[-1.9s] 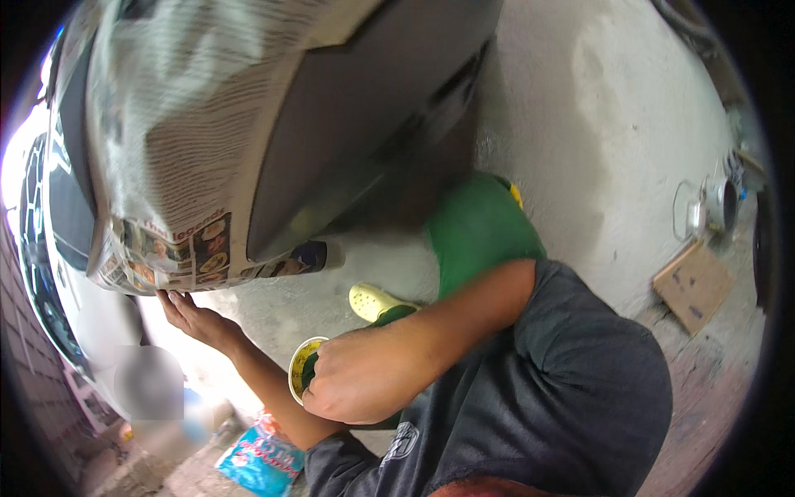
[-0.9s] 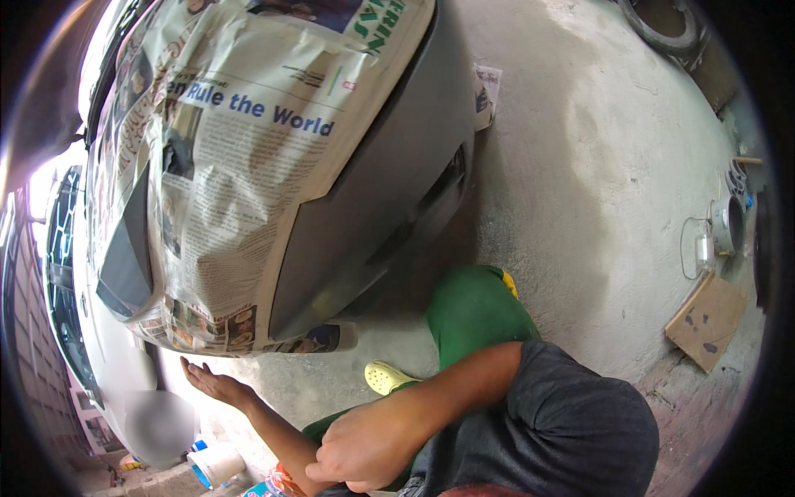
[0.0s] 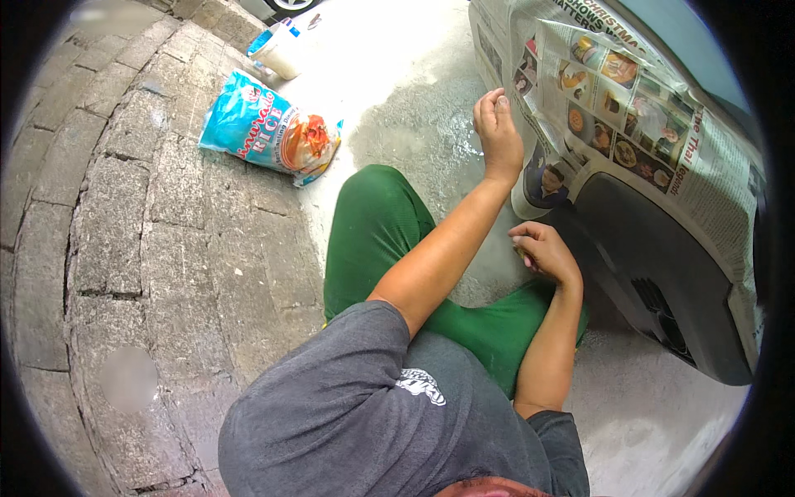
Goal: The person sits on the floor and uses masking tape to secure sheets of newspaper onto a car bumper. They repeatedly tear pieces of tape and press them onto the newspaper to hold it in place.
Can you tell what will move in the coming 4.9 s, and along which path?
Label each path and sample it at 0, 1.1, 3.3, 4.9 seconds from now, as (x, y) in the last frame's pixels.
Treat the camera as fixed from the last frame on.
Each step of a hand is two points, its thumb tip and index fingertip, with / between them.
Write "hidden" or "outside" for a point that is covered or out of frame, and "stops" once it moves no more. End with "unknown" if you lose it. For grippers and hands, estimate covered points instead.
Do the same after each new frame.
roll of masking tape: hidden hidden (553, 238) (569, 237)
newspaper sheet with dark portrait photo: (509, 68) (535, 68) (589, 194) (629, 188)
left hand: (500, 96)/(502, 90) (489, 74)/(498, 75) (496, 48)/(502, 44) unknown
right hand: (516, 244)/(509, 234) (470, 204)/(485, 210) (571, 221)/(565, 225) (579, 228)/(588, 228)

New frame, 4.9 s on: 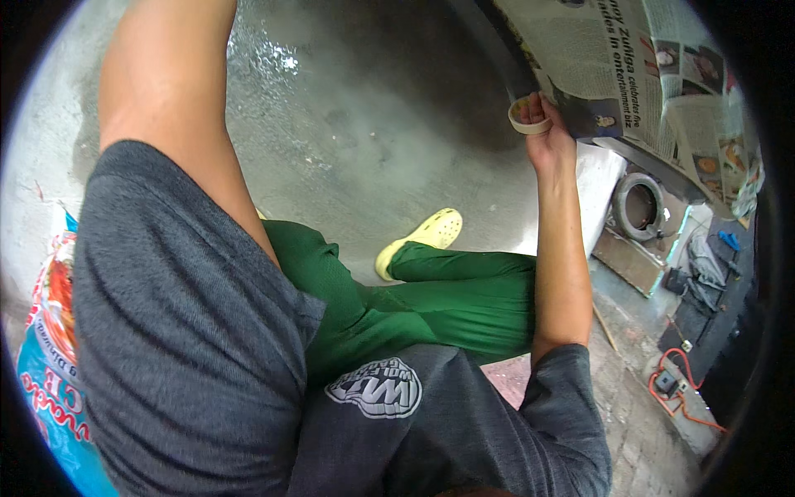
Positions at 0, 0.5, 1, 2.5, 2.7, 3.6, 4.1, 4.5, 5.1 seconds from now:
newspaper sheet with dark portrait photo: (596, 62) (620, 55) (620, 98) (624, 95) (624, 96) (638, 106) (637, 108) (635, 102) (622, 90)
right hand: (543, 106)/(546, 98) (562, 91)/(559, 88) (559, 78)/(559, 79) (551, 76)/(550, 76) (551, 77)/(547, 75) (554, 82)/(557, 81) (561, 85)/(563, 86) (557, 77)/(566, 83) (551, 79)/(555, 85)

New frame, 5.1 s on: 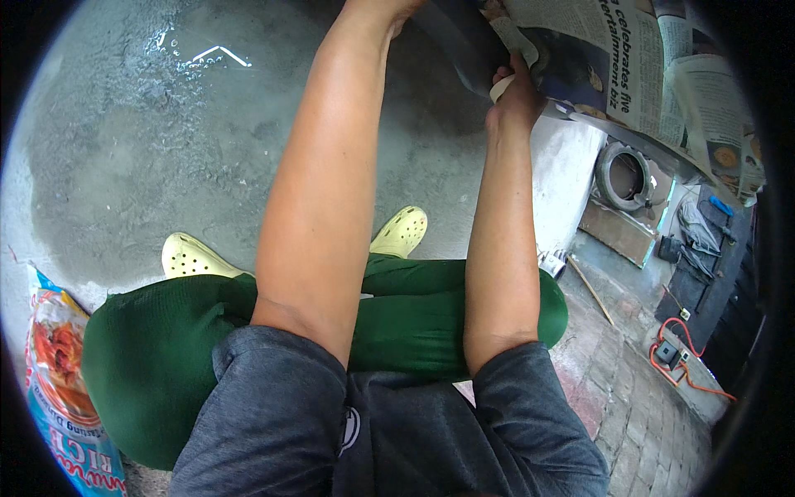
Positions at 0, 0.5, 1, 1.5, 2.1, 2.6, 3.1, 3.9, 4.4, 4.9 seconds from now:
roll of masking tape: (502, 87) (504, 89) (496, 84) hidden hidden hidden hidden (493, 101) hidden hidden
newspaper sheet with dark portrait photo: (602, 60) (599, 58) (604, 65) (615, 75) hidden hidden hidden hidden hidden hidden
left hand: outside outside outside outside (486, 59)/(505, 32) (472, 75)/(490, 55) (477, 76)/(505, 56) (486, 61)/(495, 60) (488, 56)/(488, 60) (484, 73)/(484, 57)
right hand: (513, 53)/(519, 60) (512, 54)/(516, 58) (513, 44)/(508, 51) (508, 44)/(523, 51) (498, 42)/(518, 38) (512, 53)/(525, 50) (504, 61)/(516, 51) (497, 70)/(493, 66) (494, 76)/(481, 80) (505, 53)/(525, 49)

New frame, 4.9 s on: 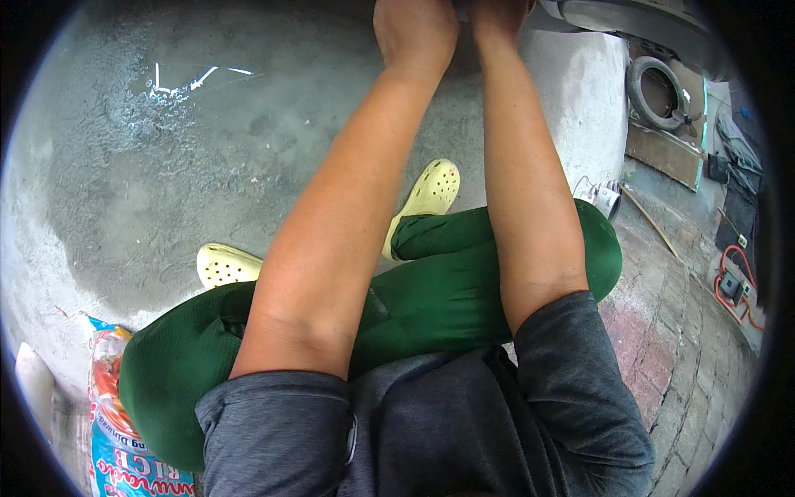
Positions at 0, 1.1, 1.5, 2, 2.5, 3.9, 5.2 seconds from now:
roll of masking tape: hidden hidden (446, 57) (451, 41) (445, 32) (460, 35) (474, 38)
left hand: outside outside outside (441, 20)/(435, 9) (435, 18)/(422, 9) (452, 18)/(439, 2) (453, 6)/outside
right hand: outside outside (448, 75)/(446, 48) (443, 63)/(437, 45) (431, 57)/(440, 43) (457, 48)/(457, 43) (511, 14)/(515, 12)

